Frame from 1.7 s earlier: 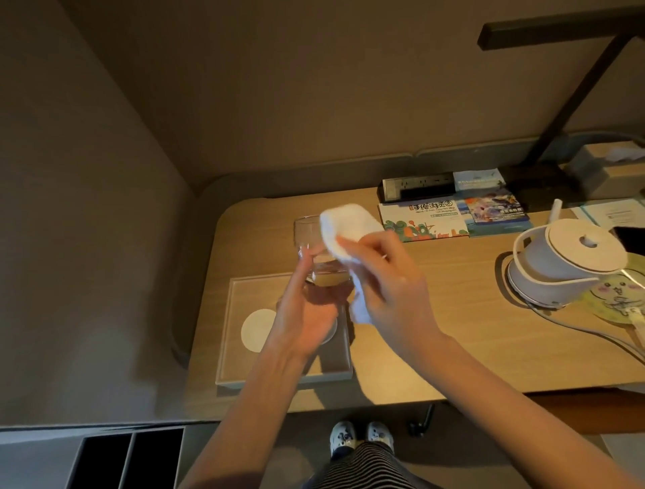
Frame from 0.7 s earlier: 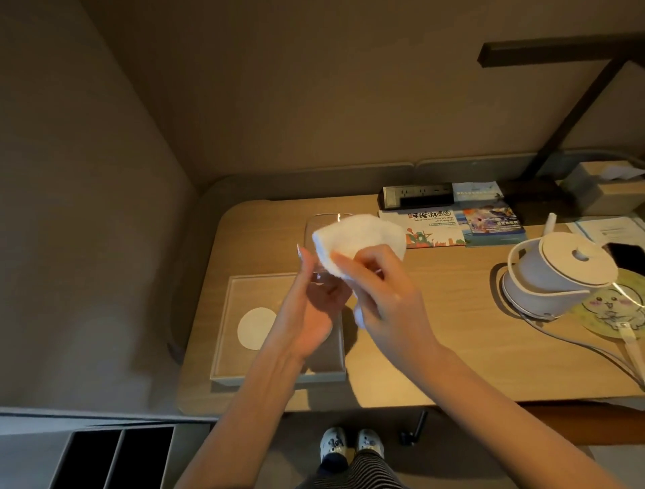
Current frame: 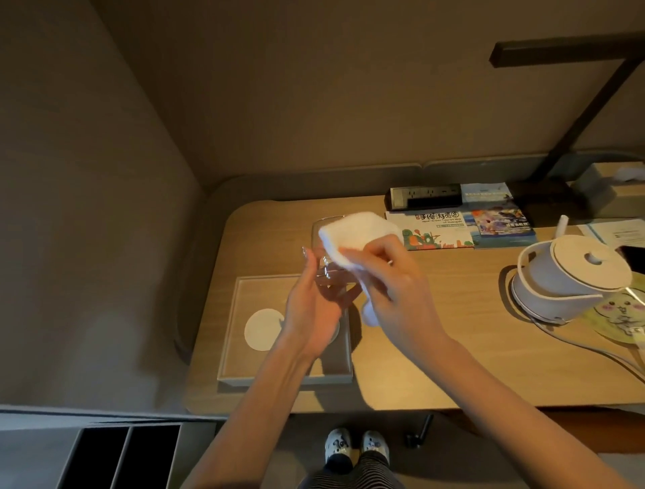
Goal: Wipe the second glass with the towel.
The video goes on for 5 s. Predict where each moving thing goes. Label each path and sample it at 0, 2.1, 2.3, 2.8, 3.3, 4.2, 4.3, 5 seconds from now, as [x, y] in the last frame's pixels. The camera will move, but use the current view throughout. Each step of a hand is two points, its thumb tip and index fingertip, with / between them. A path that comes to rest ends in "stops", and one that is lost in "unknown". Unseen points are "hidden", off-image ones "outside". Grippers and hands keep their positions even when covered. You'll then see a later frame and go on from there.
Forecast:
clear drinking glass: [331, 260] [380, 249] [362, 252] [365, 263] [370, 259] [374, 251] [365, 249] [377, 249]
white towel: [358, 239] hidden [437, 274] [401, 267] [400, 265] [400, 264] [392, 258] [405, 267]
left hand: [311, 252]/[344, 250] [403, 289]/[369, 245] [381, 281]/[351, 247] [385, 297]/[365, 232] [382, 308]/[362, 216] [355, 226]/[376, 238] [334, 209]/[373, 238] [360, 227]/[374, 229]

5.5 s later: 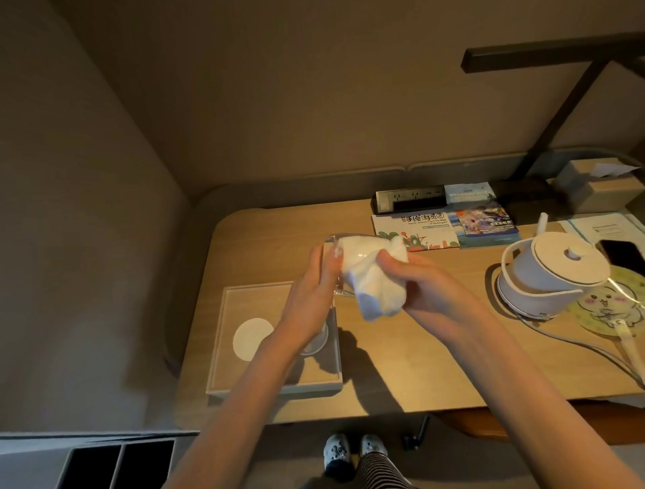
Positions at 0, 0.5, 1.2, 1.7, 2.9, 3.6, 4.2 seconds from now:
clear drinking glass: [351, 263] [342, 265] [346, 263] [341, 261] [370, 266] [270, 292] [228, 326]
white towel: [375, 274] [362, 271] [362, 271] [365, 268] [411, 279] [405, 290] [385, 315]
left hand: [338, 249]/[349, 245] [317, 232]/[347, 270] [318, 239]/[333, 256] [314, 242]/[348, 250] [385, 322]/[345, 248] [304, 333]/[277, 287] [257, 354]/[219, 310]
right hand: [376, 256]/[357, 252] [357, 292]/[351, 267] [363, 276]/[353, 259] [362, 286]/[354, 258] [407, 259]/[379, 253] [421, 263]/[407, 255] [383, 310]/[385, 297]

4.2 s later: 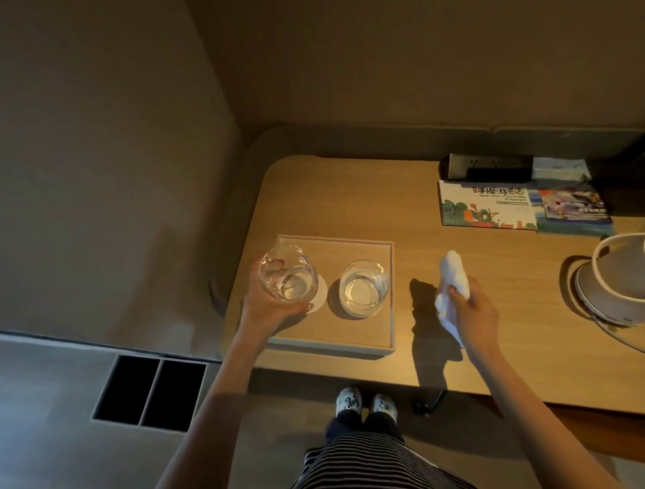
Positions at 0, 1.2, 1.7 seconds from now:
clear drinking glass: [289, 275] [302, 284] [302, 285]
white towel: [453, 292] [429, 318] [433, 319]
left hand: [316, 309]/[281, 257] [316, 319]/[291, 254] [305, 323]/[278, 255]
right hand: [453, 287]/[456, 273] [435, 316]/[464, 306] [437, 318]/[445, 310]

